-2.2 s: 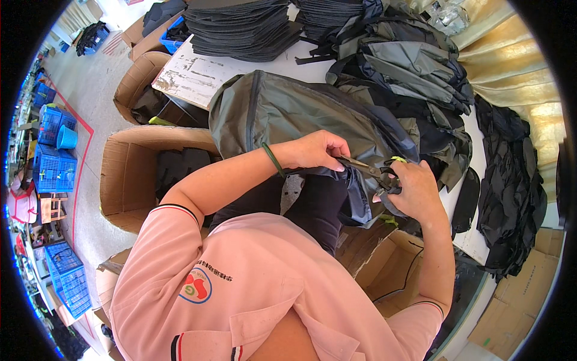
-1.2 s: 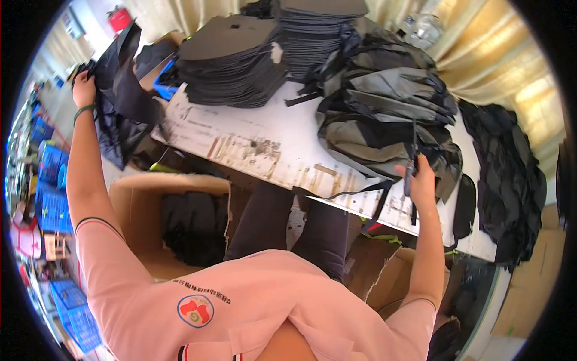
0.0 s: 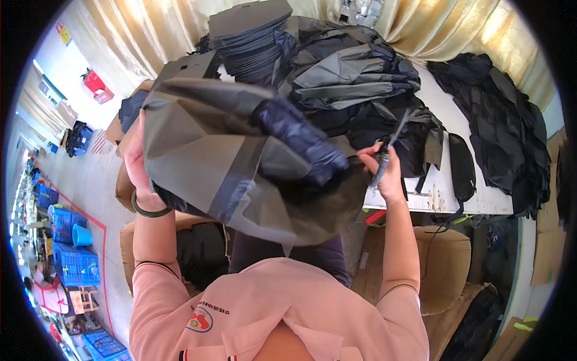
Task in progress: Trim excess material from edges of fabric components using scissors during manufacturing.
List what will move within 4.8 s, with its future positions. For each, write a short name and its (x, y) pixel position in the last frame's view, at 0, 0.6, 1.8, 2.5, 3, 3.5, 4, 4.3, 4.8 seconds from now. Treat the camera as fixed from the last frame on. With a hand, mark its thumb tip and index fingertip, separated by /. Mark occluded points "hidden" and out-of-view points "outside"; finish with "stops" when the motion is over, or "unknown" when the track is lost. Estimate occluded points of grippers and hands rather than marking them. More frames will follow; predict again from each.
large scissors with wrapped handles: (389, 147) (307, 183) (370, 160) (347, 163) (351, 164) (283, 179) (281, 180) (284, 179) (340, 156)
olive and black fabric bag shell: (252, 158) (231, 198) (311, 188) (293, 192) (292, 198) (282, 206) (280, 207) (280, 209) (277, 193)
left hand: (155, 146)/(164, 107) (158, 190)/(167, 177) (268, 200)/(267, 191) (236, 187)/(234, 183) (244, 199)/(244, 189) (252, 198)/(252, 193) (254, 198)/(253, 194) (255, 197)/(254, 192) (226, 181)/(225, 175)
right hand: (364, 160)/(376, 151) (312, 192)/(312, 181) (371, 172)/(374, 159) (352, 174)/(354, 160) (353, 176)/(354, 163) (298, 190)/(297, 170) (295, 194)/(295, 172) (295, 195)/(300, 172) (340, 174)/(346, 157)

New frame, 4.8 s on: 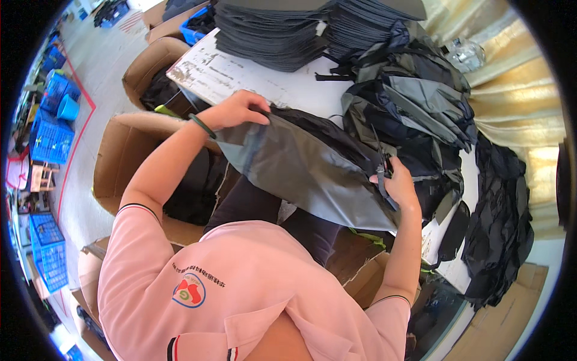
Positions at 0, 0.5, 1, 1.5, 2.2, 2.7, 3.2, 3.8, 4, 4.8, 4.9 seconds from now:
large scissors with wrapped handles: (384, 164) (414, 178) (383, 207) (376, 196) (402, 184) (399, 185) (439, 174) (459, 168) (506, 194) (475, 111) (443, 100)
olive and black fabric bag shell: (311, 164) (318, 164) (323, 145) (320, 144) (315, 141) (314, 141) (142, 55) hidden hidden hidden hidden
olive and black fabric bag shell: hidden hidden hidden hidden hidden hidden (401, 134) (420, 138) (461, 160) (379, 174) (344, 181)
left hand: (266, 124)/(268, 117) (272, 87)/(274, 83) (285, 120)/(287, 103) (256, 143)/(262, 132) (261, 109)/(258, 113) (239, 94)/(238, 96) (133, 22)/(128, 22) (385, 154)/(406, 135) (433, 155)/(457, 124) (342, 129)/(356, 143) (303, 128)/(315, 136)
right hand: (375, 179)/(388, 169) (409, 186)/(417, 179) (382, 212)/(387, 194) (374, 205)/(378, 193) (387, 190)/(396, 185) (385, 192)/(394, 190) (429, 178)/(436, 183) (453, 172)/(463, 168) (482, 191)/(498, 185) (467, 124)/(476, 114) (436, 123)/(446, 113)

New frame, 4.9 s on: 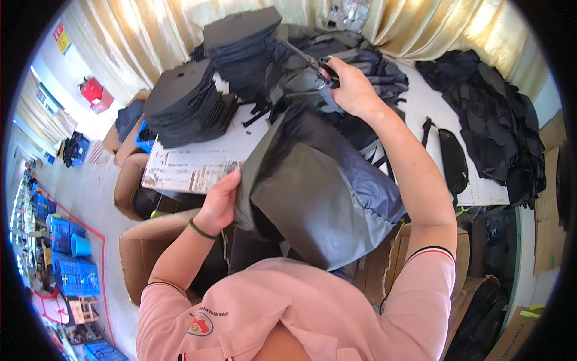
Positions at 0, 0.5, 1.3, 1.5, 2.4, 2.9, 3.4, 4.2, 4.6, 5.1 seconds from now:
large scissors with wrapped handles: (318, 68) (342, 201) (355, 190) (356, 191) (282, 185) (281, 188) (310, 184) (368, 125) (365, 185) (371, 180)
olive and black fabric bag shell: (311, 190) (297, 201) (293, 203) (294, 202) (274, 217) (275, 219) (274, 214) (271, 165) (291, 164) (267, 177)
left hand: (236, 172)/(251, 171) (228, 188)/(217, 177) (243, 184)/(241, 175) (249, 192)/(246, 182) (249, 195)/(246, 189) (250, 197)/(248, 191) (246, 186)/(244, 181) (235, 110)/(228, 106) (262, 176)/(260, 165) (198, 173)/(205, 162)
right hand: (328, 89)/(330, 75) (344, 213)/(345, 196) (362, 198)/(356, 183) (362, 200)/(355, 185) (288, 206)/(296, 180) (290, 208)/(299, 184) (306, 197)/(314, 180) (367, 131)/(367, 118) (364, 193)/(361, 180) (364, 183)/(369, 171)

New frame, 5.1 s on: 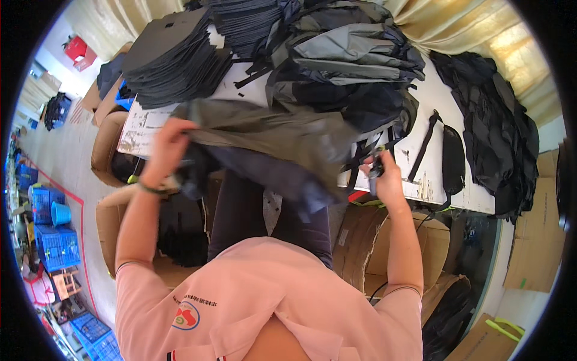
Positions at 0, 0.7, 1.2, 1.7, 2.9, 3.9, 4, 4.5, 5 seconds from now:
large scissors with wrapped handles: (375, 168) (386, 120) (391, 134) (403, 125) (306, 192) (391, 151) (393, 154) (402, 159) (400, 159)
olive and black fabric bag shell: (261, 149) (102, 142) hidden hidden hidden hidden hidden hidden hidden
olive and black fabric bag shell: (343, 104) (343, 104) (361, 114) hidden (136, 180) (296, 180) (295, 184) (312, 187) (306, 188)
left hand: (181, 137)/(190, 126) (169, 119)/(176, 103) (282, 118)/(287, 115) (185, 137)/(225, 87) (138, 163)/(155, 143) (260, 168)/(264, 160) (278, 179)/(281, 167) (269, 198)/(268, 184) (255, 183)/(249, 177)
right hand: (367, 169)/(375, 158) (383, 131)/(392, 118) (388, 148)/(394, 122) (381, 124)/(392, 123) (285, 212)/(298, 193) (388, 162)/(391, 151) (389, 165)/(393, 153) (398, 170)/(404, 160) (396, 171)/(401, 160)

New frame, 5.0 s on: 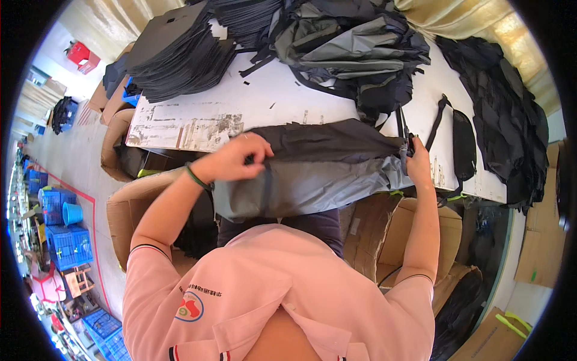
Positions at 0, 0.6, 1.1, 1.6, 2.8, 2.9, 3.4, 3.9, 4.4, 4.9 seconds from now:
large scissors with wrapped handles: (408, 143) (386, 127) (321, 140) (286, 139) (355, 145) (355, 145) (370, 165) (367, 167) (382, 170) (365, 174)
olive and black fabric bag shell: (311, 170) (291, 168) (277, 174) (264, 184) (288, 173) (288, 172) (291, 175) (290, 177) (290, 177) (294, 158)
left hand: (262, 169)/(255, 163) (233, 133)/(235, 126) (241, 153)/(240, 138) (251, 157)/(253, 144) (314, 156)/(310, 146) (326, 161)/(323, 152) (331, 166)/(331, 161) (331, 169)/(332, 164) (330, 166)/(331, 161) (276, 165)/(274, 145)
right hand: (405, 156)/(409, 144) (378, 138)/(385, 132) (326, 156)/(335, 134) (302, 160)/(309, 133) (350, 162)/(357, 152) (348, 164)/(357, 153) (371, 184)/(385, 165) (379, 184)/(387, 166) (389, 181)/(391, 168) (365, 186)/(366, 167)

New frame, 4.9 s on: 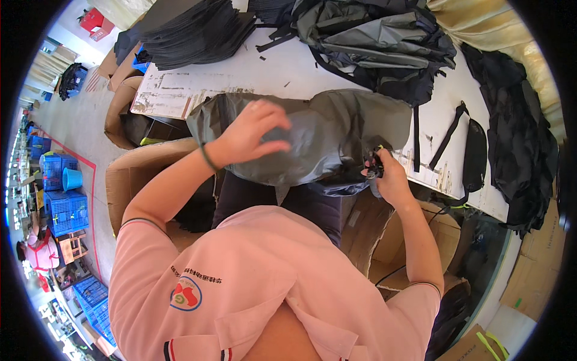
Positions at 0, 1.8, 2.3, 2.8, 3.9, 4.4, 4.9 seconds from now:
large scissors with wrapped handles: (373, 166) (410, 98) (375, 103) (423, 119) (508, 107) (392, 51) (422, 121)
olive and black fabric bag shell: (302, 140) (106, 118) hidden hidden hidden hidden hidden
bunch of olive and black bag shells: (374, 38) (374, 38) (372, 33) (384, 37) (430, 40) (379, 59) (378, 56)
left hand: (283, 145)/(284, 124) (60, 91)/(59, 100) (346, 44)/(342, 27) (349, 36)/(339, 6) (413, 36)/(431, 26) (332, 18)/(333, 5) (311, 123)/(311, 114)
right hand: (372, 178)/(376, 160) (391, 102)/(407, 100) (350, 110)/(364, 108) (410, 108)/(415, 113) (494, 69)/(492, 73) (365, 42)/(378, 47) (412, 128)/(427, 118)

